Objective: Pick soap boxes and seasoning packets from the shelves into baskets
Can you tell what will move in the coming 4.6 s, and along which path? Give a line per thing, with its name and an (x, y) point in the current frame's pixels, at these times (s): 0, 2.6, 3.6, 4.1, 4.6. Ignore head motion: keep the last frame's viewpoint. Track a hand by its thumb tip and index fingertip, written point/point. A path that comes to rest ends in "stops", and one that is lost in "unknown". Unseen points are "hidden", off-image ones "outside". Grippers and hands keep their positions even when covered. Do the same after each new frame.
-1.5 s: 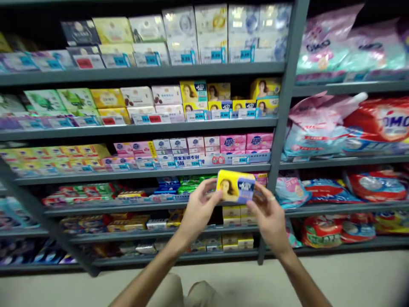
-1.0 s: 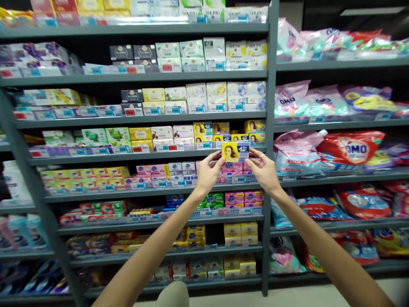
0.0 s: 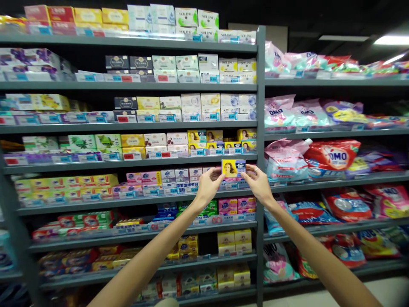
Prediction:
yellow and blue soap box with a woman's portrait: (233, 169) (216, 136) hidden hidden hidden
left hand: (227, 174)/(224, 170) (149, 261)/(152, 248) outside unknown
right hand: (241, 172)/(243, 165) (243, 214)/(244, 208) outside outside outside

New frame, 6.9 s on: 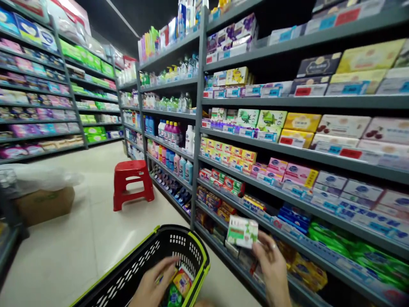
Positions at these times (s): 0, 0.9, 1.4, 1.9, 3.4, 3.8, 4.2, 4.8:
white and green LUX soap box: (242, 231) (221, 89) (226, 91) (211, 102) (222, 102) (224, 104) (227, 110) (227, 109)
right hand: (255, 245)/(257, 234) (237, 82)/(248, 120) (238, 89)/(240, 125) (219, 99)/(228, 130) (228, 107)/(231, 106) (229, 110)/(235, 107) (233, 115)/(237, 122) (232, 118)/(236, 124)

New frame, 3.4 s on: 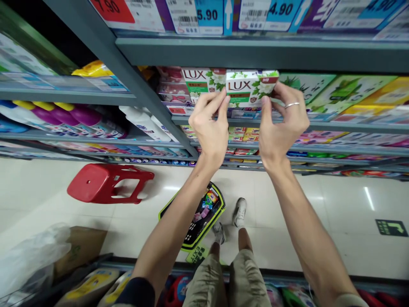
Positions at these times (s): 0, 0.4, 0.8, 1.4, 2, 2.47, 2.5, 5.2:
pink soap pack with blue logo and yellow stripe: (204, 212) (204, 212) (204, 212) (204, 212) (204, 212) (204, 212) (204, 212) (181, 207)
left hand: (232, 97)/(232, 90) (235, 94)/(232, 92) (230, 86)/(224, 99) (219, 85)/(212, 98) (237, 113)/(232, 108) (237, 116)/(233, 111) (237, 116)/(233, 111) (187, 211)/(192, 208)
right hand: (272, 100)/(271, 84) (270, 101)/(276, 77) (264, 92)/(265, 98) (260, 101)/(260, 101) (258, 114)/(258, 112) (261, 115)/(259, 111) (261, 114)/(259, 111) (245, 239)/(246, 235)

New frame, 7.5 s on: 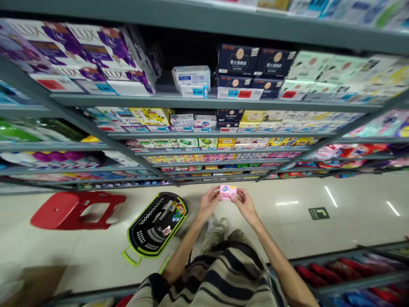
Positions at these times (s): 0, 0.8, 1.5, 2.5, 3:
pink soap pack with blue logo and yellow stripe: (228, 192) (211, 160) (211, 157) stops
left hand: (223, 195)/(221, 188) (208, 165)/(208, 161) (207, 160)/(207, 160) (209, 162)/(212, 166) (216, 162)/(217, 162)
right hand: (232, 198)/(235, 192) (216, 164)/(214, 161) (215, 161)/(215, 159) (215, 163)/(215, 160) (220, 161)/(223, 155)

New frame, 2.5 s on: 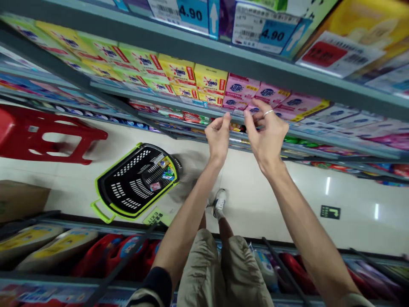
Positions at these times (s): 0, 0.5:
left hand: (229, 110)/(233, 123) (249, 115)/(250, 115)
right hand: (249, 116)/(250, 106) (264, 114)/(276, 97)

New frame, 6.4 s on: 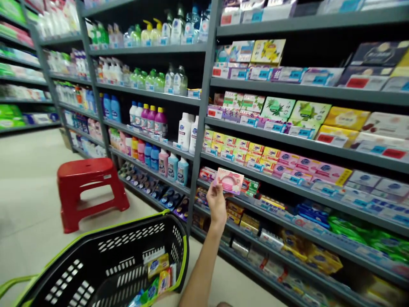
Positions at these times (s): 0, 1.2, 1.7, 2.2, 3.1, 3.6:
pink LUX soap box: (229, 181) hidden (223, 149) (216, 109) (212, 96) (213, 99)

